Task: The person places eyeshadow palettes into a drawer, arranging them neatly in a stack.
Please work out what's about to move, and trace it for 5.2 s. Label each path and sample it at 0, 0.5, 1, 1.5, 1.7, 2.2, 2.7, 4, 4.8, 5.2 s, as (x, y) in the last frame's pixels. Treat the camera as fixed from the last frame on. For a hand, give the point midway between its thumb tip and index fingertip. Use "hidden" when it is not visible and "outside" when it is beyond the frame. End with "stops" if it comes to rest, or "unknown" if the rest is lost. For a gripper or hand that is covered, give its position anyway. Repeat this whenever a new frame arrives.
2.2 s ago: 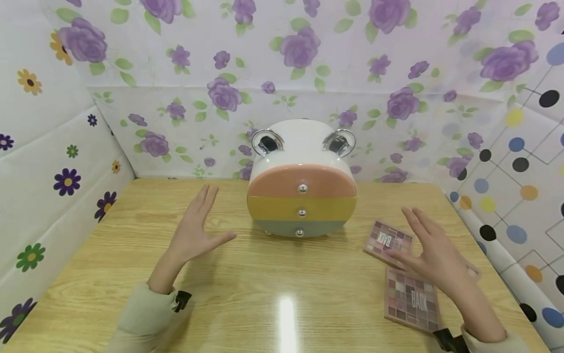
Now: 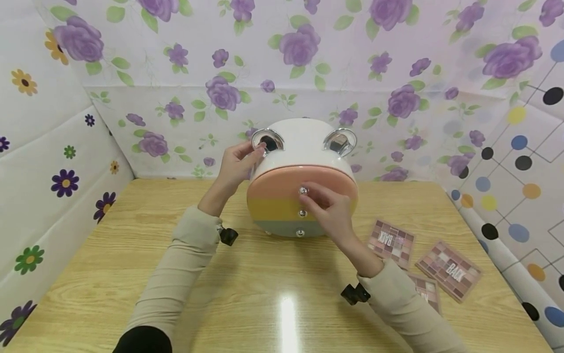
pink top drawer with silver knob: (302, 184) (302, 190) (303, 196) (303, 201) (303, 204) (304, 210) (305, 213) stops
right hand: (297, 192) (296, 203) (297, 215) (297, 224) (298, 229) (299, 239) (299, 245) (370, 249) (392, 234) (398, 236)

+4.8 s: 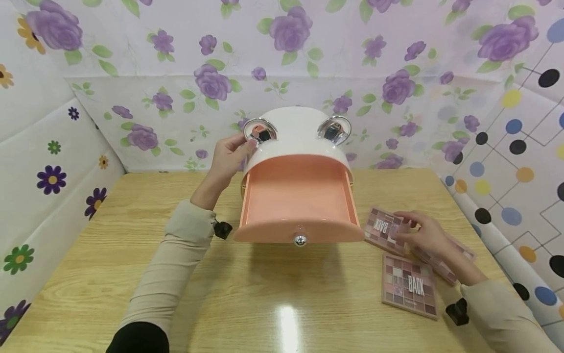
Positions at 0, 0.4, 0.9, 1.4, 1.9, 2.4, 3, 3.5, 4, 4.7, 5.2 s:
pink eyeshadow palette: (387, 230) (387, 230) (388, 230) (392, 229) (396, 225) (406, 218) (412, 208) (406, 197) (377, 195) (341, 191) (307, 191)
right hand: (387, 223) (393, 224) (394, 228) (401, 220) (410, 213) (421, 205) (426, 194) (418, 182) (389, 177) (354, 176) (327, 179)

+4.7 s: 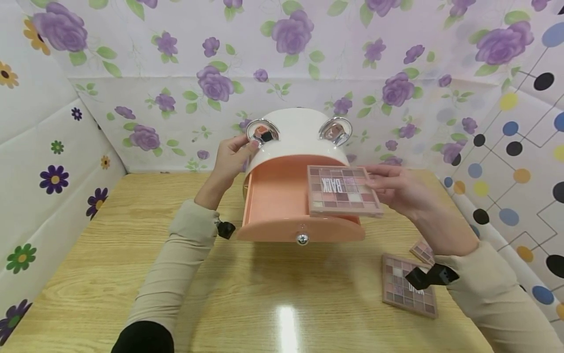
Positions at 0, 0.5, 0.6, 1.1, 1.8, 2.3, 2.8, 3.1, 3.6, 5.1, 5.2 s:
pink eyeshadow palette: (344, 190) (309, 191) (303, 192) (281, 192) (278, 196) stops
left hand: (256, 139) (255, 139) (256, 139) (256, 139) (256, 139) (255, 140) (255, 140) (256, 139) (255, 139) (256, 157) (256, 158)
right hand: (355, 176) (329, 179) (323, 179) (299, 177) (297, 178) (321, 181) (350, 189) (364, 196) (381, 215) (408, 254) (409, 256)

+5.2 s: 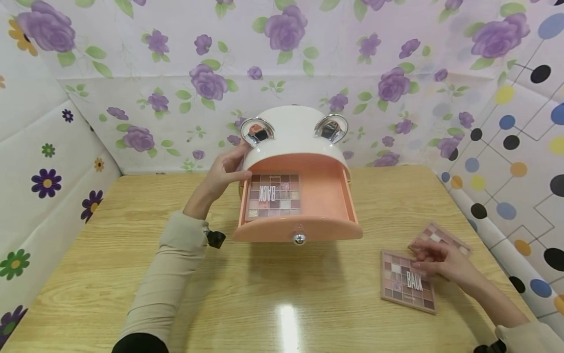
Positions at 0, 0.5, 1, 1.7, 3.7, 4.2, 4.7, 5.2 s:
pink eyeshadow palette: (408, 281) (408, 281) (409, 282) (404, 282) hidden hidden (401, 206) (379, 193)
right hand: (407, 253) (414, 257) (415, 272) (410, 273) unknown

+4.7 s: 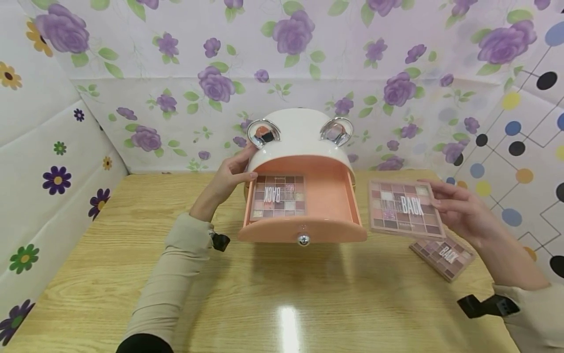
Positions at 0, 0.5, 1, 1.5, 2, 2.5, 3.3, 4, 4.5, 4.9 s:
pink eyeshadow palette: (406, 209) (385, 195) (362, 191) (324, 190) (294, 192) (280, 192) stops
right hand: (418, 193) (398, 180) (376, 175) (340, 175) (316, 178) (300, 179) (317, 179) (364, 187) (396, 208) (412, 219)

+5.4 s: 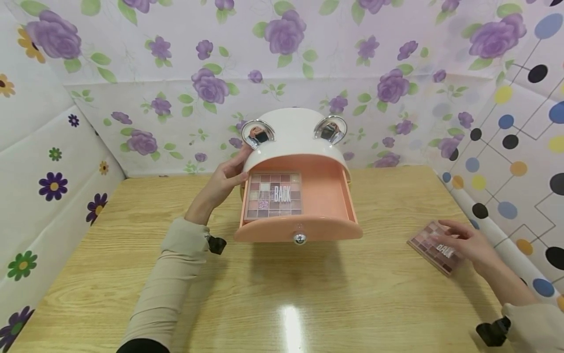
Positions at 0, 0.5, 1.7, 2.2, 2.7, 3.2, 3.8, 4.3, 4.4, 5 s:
pink eyeshadow palette: (438, 247) (438, 247) (434, 239) (418, 220) (392, 204) (360, 184) (334, 188) (303, 190) (296, 192) (274, 192)
right hand: (426, 227) (446, 244) (449, 225) (444, 206) unknown

